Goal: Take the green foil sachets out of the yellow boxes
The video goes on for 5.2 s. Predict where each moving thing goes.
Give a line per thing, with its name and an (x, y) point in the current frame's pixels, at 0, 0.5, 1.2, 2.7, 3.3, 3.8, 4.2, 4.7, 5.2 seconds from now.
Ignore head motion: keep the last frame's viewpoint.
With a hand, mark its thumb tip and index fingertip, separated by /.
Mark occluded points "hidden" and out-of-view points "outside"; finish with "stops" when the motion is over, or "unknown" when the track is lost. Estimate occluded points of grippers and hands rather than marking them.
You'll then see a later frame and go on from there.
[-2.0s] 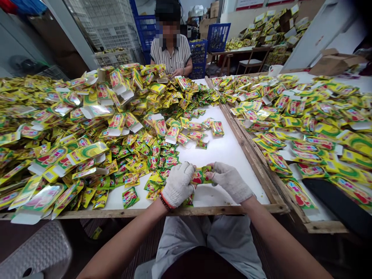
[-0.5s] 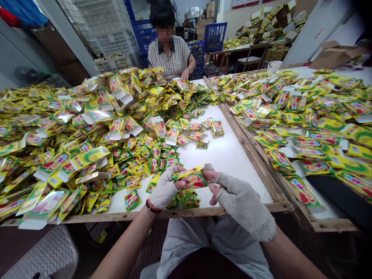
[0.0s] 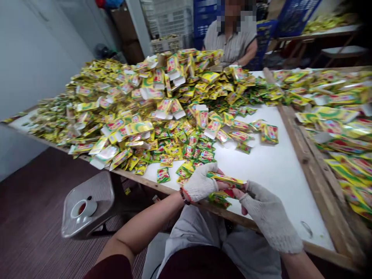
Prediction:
yellow printed box: (239, 136) (239, 136) (239, 136) (239, 136) (239, 136) (239, 136) (237, 133) (228, 170) (233, 174)
bunch of green foil sachets: hidden hidden (200, 166) (233, 173) (233, 173) (256, 161) (263, 161) (251, 173) (254, 173)
left hand: (232, 188)/(223, 179) (160, 173)/(161, 168) (178, 162)/(177, 157) (219, 173)/(217, 171) (232, 169)/(227, 170) (229, 137)/(228, 131) (226, 143)/(233, 133) (226, 176)/(234, 163) (232, 180)/(239, 166)
right hand: (234, 188)/(236, 194) (347, 181)/(327, 170) (205, 166)/(207, 172) (236, 172)/(236, 175) (230, 176)/(227, 171) (255, 158)/(252, 159) (265, 156)/(260, 159) (249, 168)/(248, 171) (252, 170)/(248, 170)

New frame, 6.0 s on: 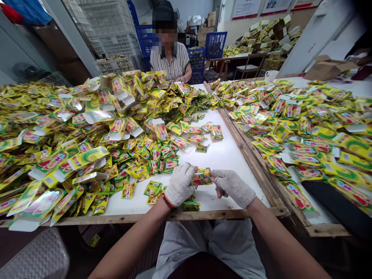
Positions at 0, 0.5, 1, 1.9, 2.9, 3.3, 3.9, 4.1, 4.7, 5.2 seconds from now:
yellow printed box: (198, 178) (199, 174) (206, 174) (268, 127) hidden hidden hidden hidden hidden hidden
yellow printed box: (160, 131) (160, 131) (160, 131) (160, 131) (160, 131) (160, 131) (160, 131) (160, 131) (158, 130) (182, 169)
bunch of green foil sachets: hidden hidden hidden hidden (185, 183) (180, 184) (179, 181) (177, 182) (195, 171) (206, 163)
left hand: (194, 184)/(198, 169) (199, 180)/(192, 164) (199, 177)/(193, 170) (140, 176)/(139, 169) (181, 181)/(182, 186) (180, 184)/(181, 184) (175, 183)/(176, 186) (177, 184)/(179, 180) (168, 133)/(151, 121) (179, 177)/(182, 158)
right hand: (210, 179)/(205, 179) (203, 179)/(198, 180) (210, 173)/(212, 172) (259, 148)/(239, 146) (188, 179)/(184, 179) (186, 180)/(182, 173) (181, 176)/(188, 177) (181, 178)/(185, 177) (193, 169)/(195, 169) (208, 160)/(208, 161)

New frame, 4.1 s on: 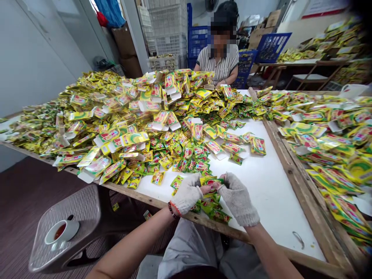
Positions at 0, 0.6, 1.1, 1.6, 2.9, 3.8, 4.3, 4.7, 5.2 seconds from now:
yellow printed box: (197, 130) (195, 127) (214, 174) (220, 187) (226, 184) hidden hidden hidden hidden
bunch of green foil sachets: (210, 184) (229, 179) (248, 176) (241, 190) hidden hidden hidden hidden hidden
bunch of green foil sachets: hidden hidden hidden hidden hidden (184, 187) (202, 190) (186, 191) (202, 187)
left hand: (215, 187)/(213, 183) (206, 133)/(192, 117) (210, 180)/(218, 163) (214, 192)/(223, 180) (227, 186)/(222, 174) (180, 185)/(179, 176) (180, 174)/(175, 177) (176, 174)/(171, 166) (198, 187)/(197, 179)
right hand: (215, 182)/(218, 182) (229, 177)/(228, 177) (253, 173)/(250, 174) (245, 188)/(242, 187) (239, 188)/(232, 192) (190, 193)/(192, 190) (204, 187)/(204, 188) (188, 190)/(187, 188) (206, 185)/(204, 184)

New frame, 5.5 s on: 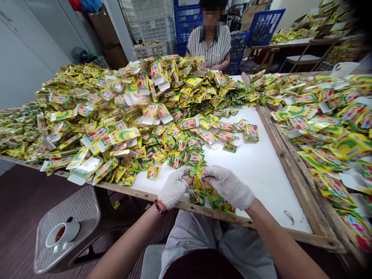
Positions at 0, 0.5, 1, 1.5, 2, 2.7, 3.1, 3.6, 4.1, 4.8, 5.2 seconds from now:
yellow printed box: (208, 137) (208, 137) (212, 135) (222, 160) (222, 174) (223, 175) (225, 178) (221, 176) hidden hidden hidden
bunch of green foil sachets: (198, 179) (208, 173) (233, 159) (245, 161) (240, 175) (236, 173) hidden hidden hidden hidden hidden
bunch of green foil sachets: hidden hidden hidden hidden hidden hidden hidden hidden (154, 170) (201, 169) (214, 172)
left hand: (194, 180)/(197, 171) (207, 178)/(205, 172) (210, 140)/(218, 134) (221, 166)/(225, 151) (224, 184)/(221, 171) (218, 181)/(223, 167) (218, 183)/(223, 170) (223, 178)/(215, 173) (152, 170)/(159, 165) (196, 171)/(196, 166) (217, 172)/(214, 169)
right hand: (207, 178)/(200, 177) (209, 174)/(207, 164) (236, 157)/(235, 157) (248, 156)/(245, 156) (242, 172)/(236, 171) (236, 172)/(233, 170) (234, 187)/(226, 187) (230, 179)/(228, 185) (330, 154)/(321, 139) (206, 171)/(209, 173) (217, 171)/(217, 164)

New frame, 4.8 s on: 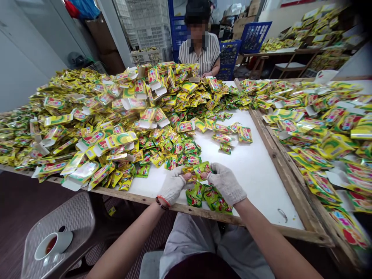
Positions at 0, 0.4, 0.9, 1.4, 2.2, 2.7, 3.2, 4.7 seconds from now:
yellow printed box: (222, 138) (222, 138) (225, 139) (223, 158) (225, 180) (225, 174) hidden hidden
bunch of green foil sachets: (198, 171) (211, 174) (243, 158) (248, 158) hidden hidden hidden hidden
left hand: (193, 174)/(193, 168) (214, 173)/(211, 171) (222, 143)/(229, 134) (222, 167)/(223, 154) (214, 184)/(222, 171) (227, 180)/(221, 172) (186, 140)/(188, 138) (207, 140)/(204, 135)
right hand: (203, 173)/(206, 175) (213, 173)/(213, 166) (244, 154)/(241, 156) (249, 155)/(246, 155) (237, 182)/(232, 186) (229, 179)/(227, 183) unknown

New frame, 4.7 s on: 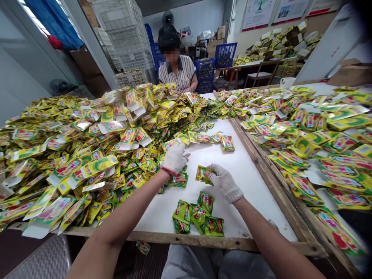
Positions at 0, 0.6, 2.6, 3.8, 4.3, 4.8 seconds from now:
yellow printed box: (173, 145) (191, 175) (304, 126) hidden hidden hidden
left hand: (189, 156)/(186, 151) (193, 183)/(194, 166) (184, 146)/(182, 146) (195, 177)/(192, 174) (195, 177)/(190, 176) (205, 180)/(201, 180)
right hand: (206, 173)/(205, 172) (212, 170)/(211, 168) (270, 155)/(264, 154) (203, 176)/(203, 179) (211, 177)/(211, 179) (213, 174)/(212, 176)

